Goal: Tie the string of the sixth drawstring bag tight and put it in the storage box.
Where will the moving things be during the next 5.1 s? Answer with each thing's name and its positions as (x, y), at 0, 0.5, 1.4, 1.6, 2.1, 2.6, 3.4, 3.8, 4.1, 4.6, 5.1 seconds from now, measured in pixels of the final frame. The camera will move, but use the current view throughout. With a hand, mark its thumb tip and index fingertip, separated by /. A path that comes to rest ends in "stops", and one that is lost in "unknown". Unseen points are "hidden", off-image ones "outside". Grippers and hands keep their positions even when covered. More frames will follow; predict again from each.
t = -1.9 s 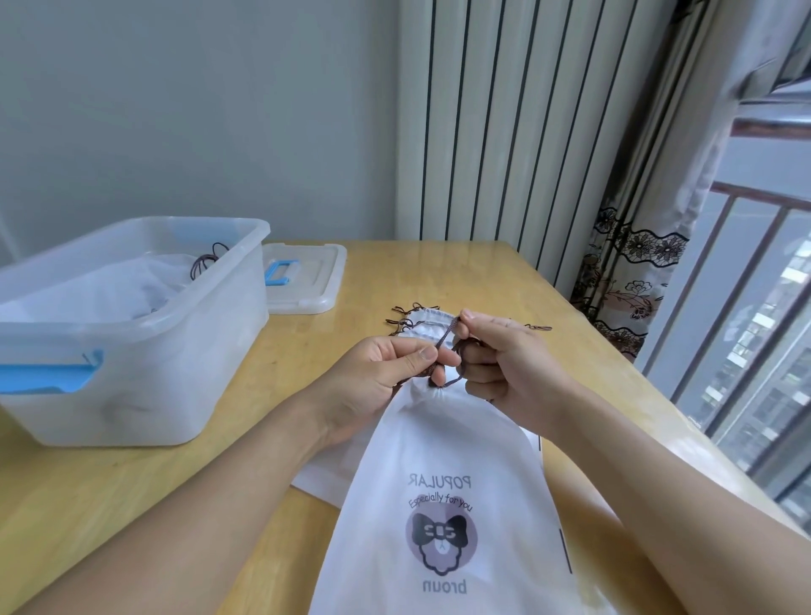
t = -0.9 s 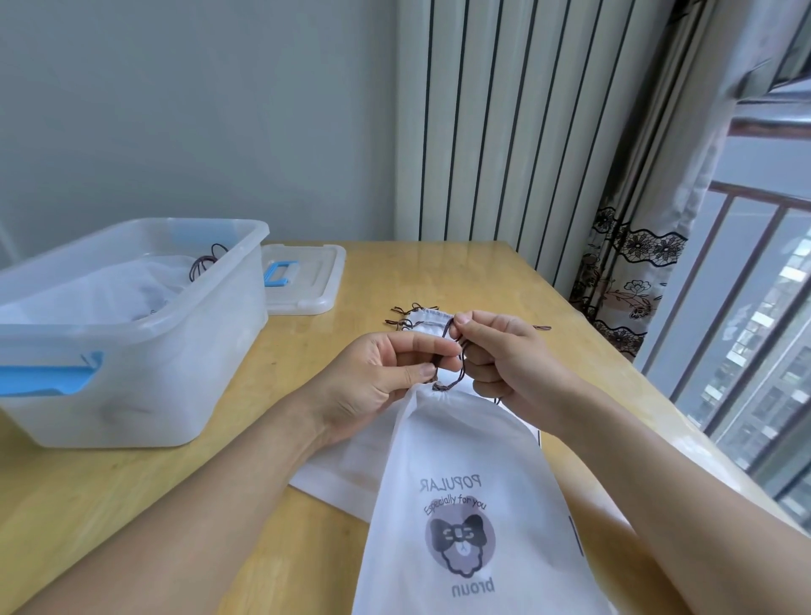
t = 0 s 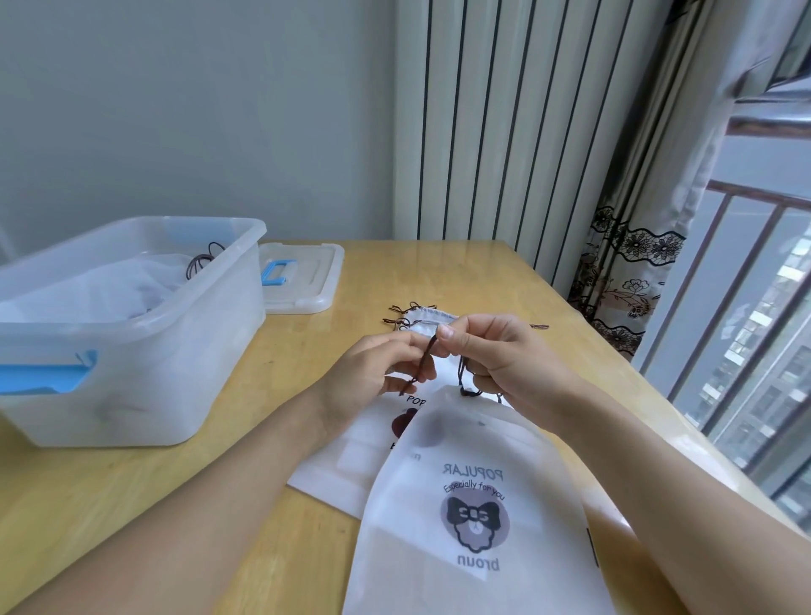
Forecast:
white drawstring bag with purple bow print: (473, 507) (474, 515) (487, 540) (487, 536) (492, 533) (510, 524) (504, 504) (509, 506) (506, 508) (503, 499) (500, 500)
left hand: (421, 349)/(446, 362) (441, 333)/(464, 371) (448, 363)/(462, 377) (445, 360)/(459, 374) (441, 364)/(458, 369) (448, 382)/(467, 387) (437, 381)/(456, 371) (464, 404)/(463, 387) (440, 358)/(456, 384) (420, 340)/(457, 373) (457, 366)/(463, 378)
right hand: (441, 329)/(445, 356) (444, 326)/(440, 347) (449, 328)/(454, 346) (450, 331)/(448, 355) (456, 348)/(460, 361) (466, 344)/(466, 354) (509, 372)/(504, 372) (443, 363)/(451, 389) (447, 344)/(450, 360) (454, 357)/(469, 374) (442, 372)/(475, 388)

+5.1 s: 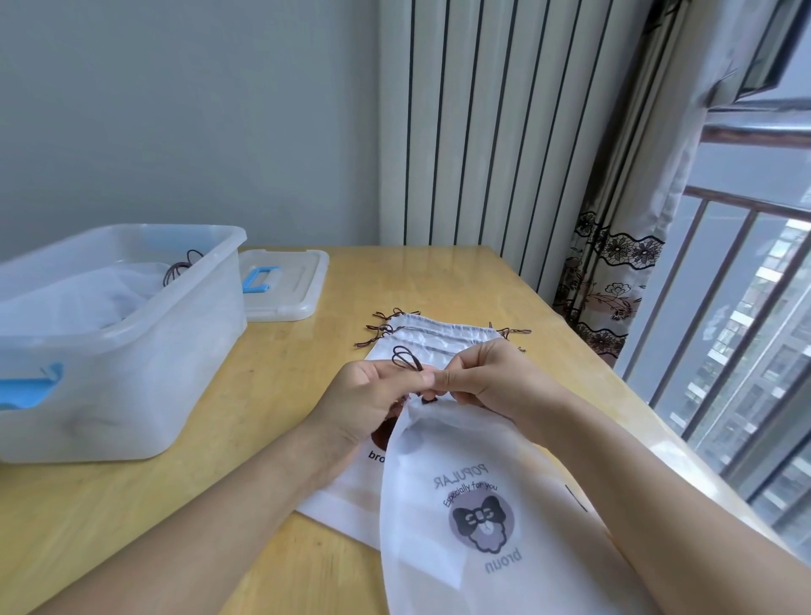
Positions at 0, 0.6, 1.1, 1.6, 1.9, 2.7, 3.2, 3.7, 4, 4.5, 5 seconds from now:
white drawstring bag with purple bow print: (479, 507) (446, 505) (442, 504) (444, 499) (451, 505) (428, 516) (431, 521) (432, 520) (425, 517) (424, 515) (430, 506)
left hand: (436, 373)/(442, 385) (412, 360)/(420, 359) (419, 364)/(417, 363) (418, 368)/(415, 364) (422, 372)/(417, 366) (426, 376)/(422, 365) (418, 380)/(416, 367) (418, 378)/(418, 373) (412, 369)/(416, 371) (412, 371)/(418, 369) (410, 367)/(414, 362)
right hand: (422, 378)/(454, 394) (447, 384)/(427, 378) (436, 391)/(434, 390) (417, 394)/(427, 387) (414, 394)/(419, 397) (424, 390)/(429, 364) (446, 379)/(424, 367) (438, 362)/(443, 374) (421, 390)/(411, 384) (411, 385)/(425, 376) (413, 376)/(423, 383)

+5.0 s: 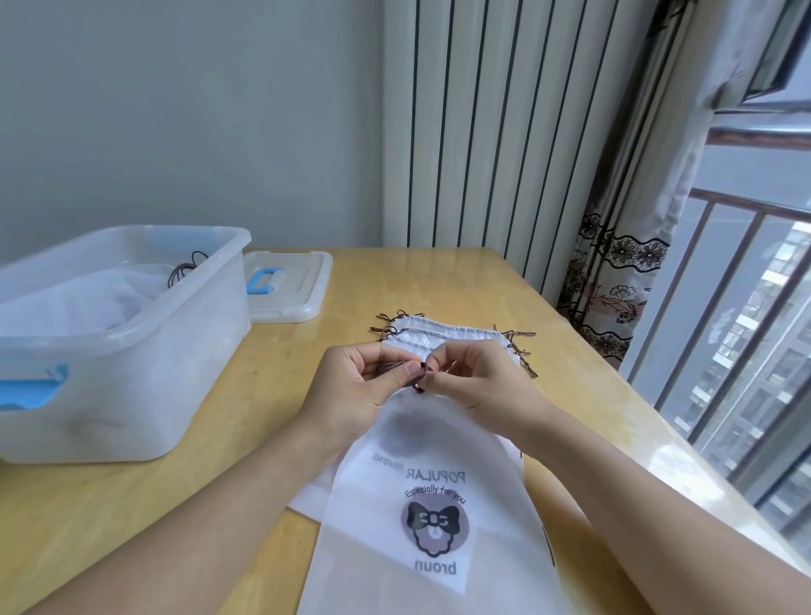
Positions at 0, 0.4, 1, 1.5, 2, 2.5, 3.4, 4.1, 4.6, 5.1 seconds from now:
white drawstring bag with purple bow print: (435, 510) (432, 513) (395, 523) (384, 531) (384, 529) (398, 524) (413, 524) (447, 526) (460, 522) (439, 521)
left hand: (415, 369)/(419, 365) (420, 368)/(424, 362) (423, 376)/(429, 368) (423, 374)/(426, 369) (421, 373)/(426, 366) (422, 376)/(427, 367) (423, 380)/(426, 370) (424, 379)/(428, 376) (415, 371)/(417, 345) (415, 368)/(417, 359)
right hand: (418, 378)/(428, 385) (431, 377)/(419, 381) (430, 380)/(434, 394) (424, 388)/(430, 391) (418, 389)/(436, 395) (431, 382)/(423, 394) (439, 370)/(432, 357) (415, 398)/(432, 403) (431, 369)/(438, 387) (421, 352)/(428, 383)

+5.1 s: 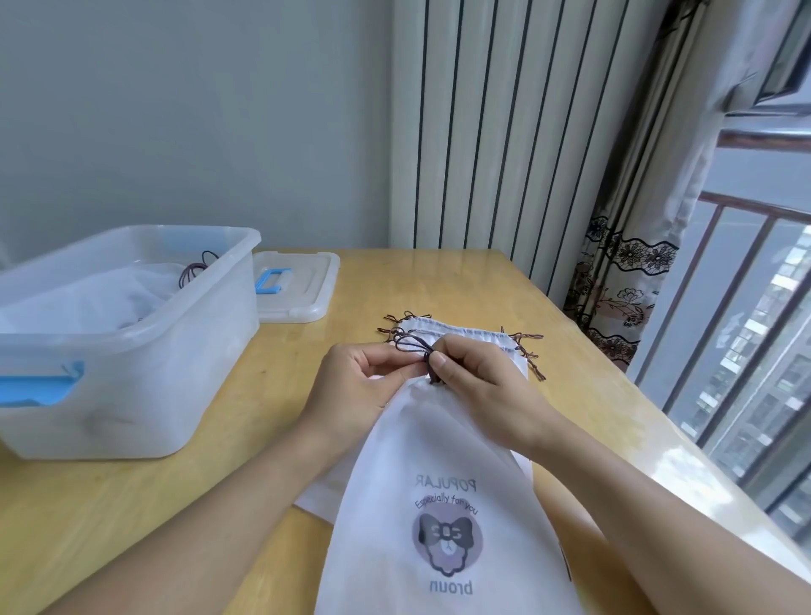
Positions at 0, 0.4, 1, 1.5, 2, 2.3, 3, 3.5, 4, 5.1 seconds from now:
white drawstring bag with purple bow print: (447, 522) (443, 516) (426, 528) (434, 523) (437, 511) (432, 511) (415, 505) (400, 506) (401, 507) (420, 507)
left hand: (424, 369)/(425, 360) (442, 380)/(442, 380) (427, 364)/(431, 365) (424, 378)/(428, 372) (433, 366)/(447, 378) (436, 374)/(431, 380) (407, 355)/(405, 374) (403, 355)/(423, 348) (427, 366)/(438, 357) (415, 357)/(426, 361)
right hand: (430, 354)/(437, 384) (429, 360)/(441, 391) (431, 355)/(439, 389) (432, 363)/(452, 389) (432, 350)/(449, 378) (432, 354)/(449, 382) (442, 351)/(464, 377) (431, 350)/(452, 381) (428, 352)/(444, 383) (424, 367)/(433, 374)

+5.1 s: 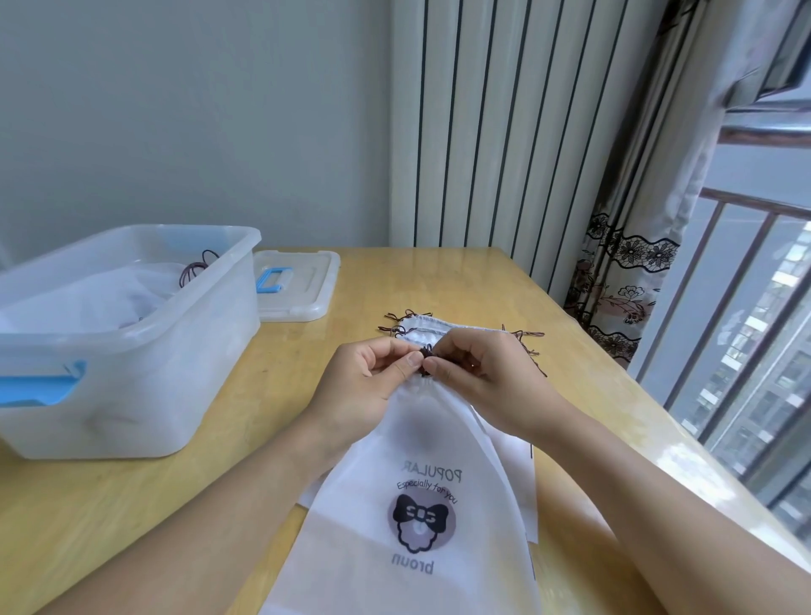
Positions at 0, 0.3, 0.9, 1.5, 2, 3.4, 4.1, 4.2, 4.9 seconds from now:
white drawstring bag with purple bow print: (422, 505) (429, 508) (449, 517) (418, 504) (409, 505) (410, 507) (413, 517) (419, 517) (433, 524)
left hand: (417, 355)/(428, 358) (419, 360)/(428, 360) (434, 371)/(430, 352) (424, 370)/(437, 359) (418, 360)/(421, 363) (416, 345)/(421, 345) (423, 358)/(426, 360) stops
right hand: (426, 365)/(435, 372) (430, 364)/(429, 368) (436, 357)/(427, 371) (441, 355)/(449, 372) (441, 363)/(454, 374) (434, 350)/(432, 348) (425, 375)/(426, 358) (427, 372)/(429, 362) (440, 353)/(436, 363)

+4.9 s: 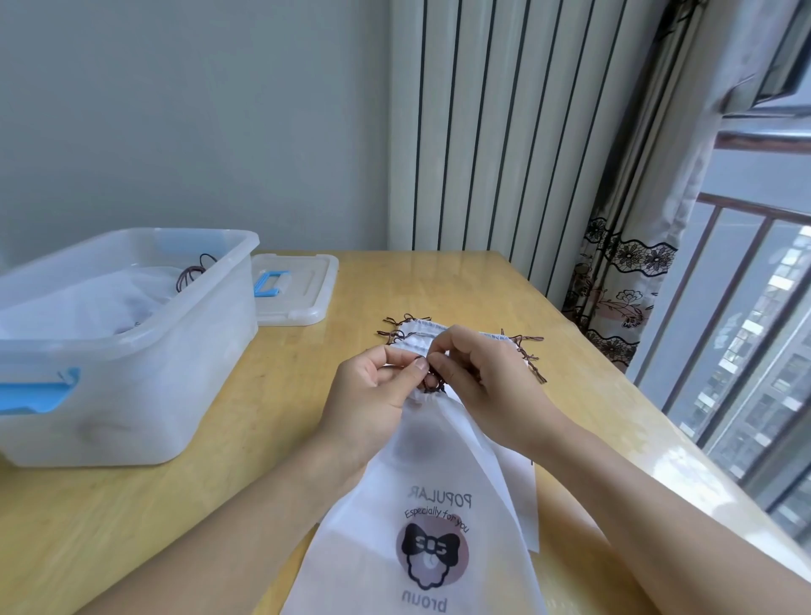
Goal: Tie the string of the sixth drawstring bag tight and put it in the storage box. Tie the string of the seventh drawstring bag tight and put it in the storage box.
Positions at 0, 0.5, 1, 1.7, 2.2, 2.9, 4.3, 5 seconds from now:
white drawstring bag with purple bow print: (432, 533) (435, 526) (427, 500) (411, 461) (179, 246) (94, 280) (117, 299) (117, 299)
white drawstring bag with brown bear print: (522, 488) (522, 488) (522, 488) (522, 488) (522, 488) (522, 488) (390, 495) (423, 455)
left hand: (421, 362)/(425, 369) (424, 371)/(429, 375) (391, 349)/(397, 357) (397, 319)/(389, 310) (77, 86)/(106, 178) (114, 365)/(141, 335) (349, 336)/(310, 392) (285, 309)/(267, 338)
right hand: (439, 358)/(435, 369) (432, 359)/(433, 384) (435, 367)/(429, 359) (439, 341)/(432, 356) (250, 172)/(251, 173) (276, 278)/(281, 297) (461, 349)/(487, 385) (512, 306)/(535, 330)

